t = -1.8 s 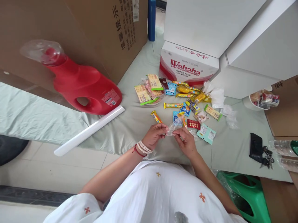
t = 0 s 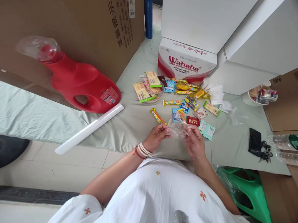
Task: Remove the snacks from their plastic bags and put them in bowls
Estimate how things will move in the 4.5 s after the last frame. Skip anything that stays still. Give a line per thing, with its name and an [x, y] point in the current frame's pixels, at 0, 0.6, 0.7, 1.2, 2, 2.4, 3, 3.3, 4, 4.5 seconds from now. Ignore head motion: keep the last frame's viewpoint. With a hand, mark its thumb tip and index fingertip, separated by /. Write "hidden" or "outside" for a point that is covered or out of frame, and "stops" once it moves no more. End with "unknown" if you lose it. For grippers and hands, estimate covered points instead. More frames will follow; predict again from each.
clear plastic wrap: [178, 128] [179, 130] [180, 128] [181, 126] [172, 123] [175, 120] [177, 129] [176, 132] [177, 143] [184, 145]
left hand: [171, 129]/[168, 132] [158, 124]/[161, 129] [159, 126]/[163, 131] [164, 118]/[160, 123] [156, 115]/[153, 123] [169, 121]/[167, 125] [171, 120]/[170, 124] [170, 119]/[168, 123] [159, 136]/[156, 137] [167, 135]/[167, 133]
right hand: [188, 129]/[188, 130] [192, 124]/[194, 126] [193, 122]/[195, 125] [203, 118]/[205, 121] [189, 129]/[189, 131] [186, 130]/[187, 131] [183, 136]/[185, 136] [186, 137]/[187, 138] [198, 135]/[199, 138] [199, 144]/[199, 148]

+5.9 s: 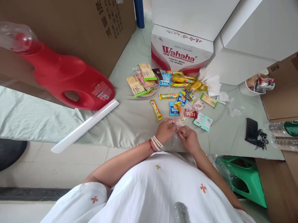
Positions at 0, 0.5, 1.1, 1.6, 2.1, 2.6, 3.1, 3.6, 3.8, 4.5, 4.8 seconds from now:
clear plastic wrap: [178, 131] [169, 131] [176, 136] [177, 135] [166, 134] stops
yellow snack bar: [181, 111] [181, 111] [181, 111] [181, 111] [179, 109] [153, 105] [166, 97] [168, 122] [170, 132] [169, 133] [166, 133]
yellow snack bar: [156, 110] [156, 110] [156, 110] [156, 110] [156, 110] [150, 107] [163, 98] [166, 121] [168, 129] [164, 129] [162, 130]
yellow snack bar: [169, 96] [169, 96] [169, 96] [169, 96] [169, 96] [169, 96] [167, 94] [164, 117] [166, 120] [165, 119] [163, 128]
left hand: [181, 125]/[176, 126] [165, 127]/[168, 129] [157, 137]/[167, 133] [159, 137]/[157, 138] [157, 143]/[159, 145] [156, 147]/[153, 150] [153, 143]/[162, 132] [154, 138]/[161, 124] stops
right hand: [177, 131]/[175, 133] [175, 131]/[174, 130] [187, 121]/[188, 125] [195, 124]/[196, 127] [179, 109]/[183, 108] [153, 110]/[158, 107] [171, 98]/[171, 94] [173, 124]/[173, 120] [173, 131]/[170, 120] [171, 122]/[170, 119] [170, 133]/[167, 125]

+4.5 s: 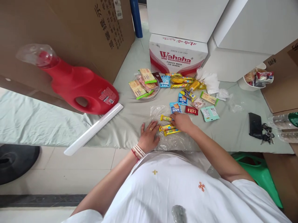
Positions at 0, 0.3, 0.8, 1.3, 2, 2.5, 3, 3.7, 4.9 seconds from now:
clear plastic wrap: [170, 131] [170, 131] [170, 131] [170, 131] [170, 131] [170, 131] [170, 129] [164, 120] [169, 125]
yellow snack bar: [171, 132] [169, 132] [168, 129] [170, 128] [183, 130] [168, 131] [172, 130] [172, 130] [169, 128]
yellow snack bar: [167, 128] [165, 129] [167, 126] [169, 126] [182, 128] [167, 128] [171, 127] [171, 127] [168, 126]
yellow snack bar: [167, 118] [165, 127] [167, 124] [169, 123] [182, 126] [167, 125] [171, 124] stops
left hand: [158, 136]/[161, 126] [158, 136]/[161, 125] [159, 136]/[160, 123] [158, 138]/[159, 124] [160, 140]/[161, 125] [147, 146]/[159, 132] [152, 138]/[153, 140] [144, 121]/[144, 115] [155, 131]/[153, 132]
right hand: [173, 120]/[172, 118] [173, 131]/[170, 124] [172, 130]/[173, 124] [175, 131]/[174, 125] [186, 133]/[184, 128] [173, 134]/[169, 122] [187, 143]/[185, 144] [173, 112]/[171, 105] [172, 132]/[163, 132]

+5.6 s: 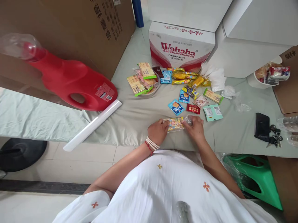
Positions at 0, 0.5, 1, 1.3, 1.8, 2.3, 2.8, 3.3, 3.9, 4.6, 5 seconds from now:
clear plastic wrap: [178, 123] [168, 124] [173, 127] [263, 99] [235, 84] stops
clear plastic wrap: [243, 107] [243, 107] [243, 107] [243, 107] [243, 107] [243, 107] [192, 116] [177, 120] [185, 127] [176, 119] [174, 118]
yellow snack bar: [176, 127] [174, 130] [173, 133] [262, 104] [235, 86] stops
yellow snack bar: [175, 125] [174, 127] [172, 131] [262, 100] [235, 84] stops
yellow snack bar: [176, 122] [174, 125] [173, 129] [263, 95] [236, 81] stops
left hand: [168, 124]/[168, 122] [166, 123]/[166, 118] [174, 123]/[171, 127] [152, 127]/[148, 127] [150, 130]/[146, 130] [150, 131]/[146, 130] [184, 119]/[183, 118] [155, 119]/[151, 118] [174, 114]/[170, 115] [158, 109]/[157, 113] [153, 105]/[151, 108]
right hand: [185, 120]/[189, 118] [171, 127]/[167, 125] [176, 131]/[172, 121] [265, 97]/[271, 96] [240, 78]/[248, 83] [247, 97]/[250, 95] [192, 116]/[191, 118] [198, 122]/[197, 125] [199, 133]/[196, 132] [173, 129]/[172, 125] [169, 141]/[165, 143]

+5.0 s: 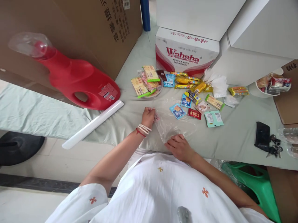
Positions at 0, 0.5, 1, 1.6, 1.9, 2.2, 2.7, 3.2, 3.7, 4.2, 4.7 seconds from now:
clear plastic wrap: [175, 121] [166, 121] [175, 124] [166, 123] [166, 126] stops
blue snack packet: [177, 111] [177, 111] [177, 111] [177, 111] [177, 111] [177, 111] [177, 113] [183, 91] [170, 76] [169, 78] [186, 96]
blue snack packet: [186, 100] [186, 100] [186, 100] [186, 100] [186, 100] [187, 102] [177, 109] [185, 90] [171, 75] [170, 76] [188, 95]
blue snack packet: [170, 77] [170, 77] [170, 77] [170, 77] [170, 77] [170, 77] [170, 77] [170, 77] [168, 78] [168, 78] [186, 97]
left hand: [155, 108]/[152, 110] [162, 115]/[161, 119] [161, 117]/[158, 116] [163, 123]/[164, 120] [163, 135]/[166, 125] [161, 132]/[164, 123] [156, 136]/[161, 127] [156, 135]/[161, 127] [156, 135]/[161, 127] [156, 135]/[160, 128] [164, 130]/[166, 121]
right hand: [169, 145]/[165, 147] [166, 142]/[162, 141] [165, 144]/[163, 143] [157, 145]/[155, 143] [186, 98]/[191, 100] [186, 98]/[191, 100] [178, 107]/[181, 105] [184, 90]/[186, 90] [172, 77]/[174, 76] [172, 76]/[174, 75] [188, 99]/[190, 96]

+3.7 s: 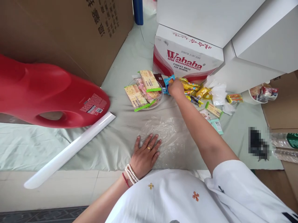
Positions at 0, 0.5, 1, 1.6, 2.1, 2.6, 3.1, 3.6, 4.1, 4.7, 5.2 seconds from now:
clear plastic wrap: [167, 141] [167, 141] [167, 141] [167, 141] [167, 141] [165, 143] [167, 129] [168, 133] [161, 137] [165, 138] [170, 135]
blue snack packet: [169, 82] [169, 84] [189, 105] [165, 138] [168, 138] [168, 138] [168, 138] [170, 138] [165, 139] [165, 140] [169, 137]
blue snack packet: [170, 80] [170, 82] [190, 104] [165, 137] [170, 139] [170, 139] [170, 139] [171, 139] [166, 139] [167, 139] [171, 137]
blue snack packet: [168, 83] [168, 84] [188, 106] [163, 135] [166, 134] [166, 134] [166, 134] [168, 135] [164, 136] [164, 136] [168, 134]
left hand: [158, 151]/[163, 142] [158, 152]/[162, 142] [166, 145]/[168, 134] [154, 152]/[157, 142] [138, 164]/[150, 155] [144, 163]/[151, 151] [148, 131]/[146, 132] [156, 140]/[167, 135] [140, 131]/[147, 124] [142, 141]/[142, 141] [168, 138]/[170, 135]
right hand: [172, 82]/[174, 82] [173, 83]/[175, 81] [191, 109]/[192, 105] [166, 140]/[163, 132] [182, 165]/[178, 163] [184, 172]/[179, 164] [189, 130]/[188, 132] [171, 121]/[168, 118] [170, 145]/[159, 143] [172, 145]/[161, 142] [175, 149]/[167, 145]

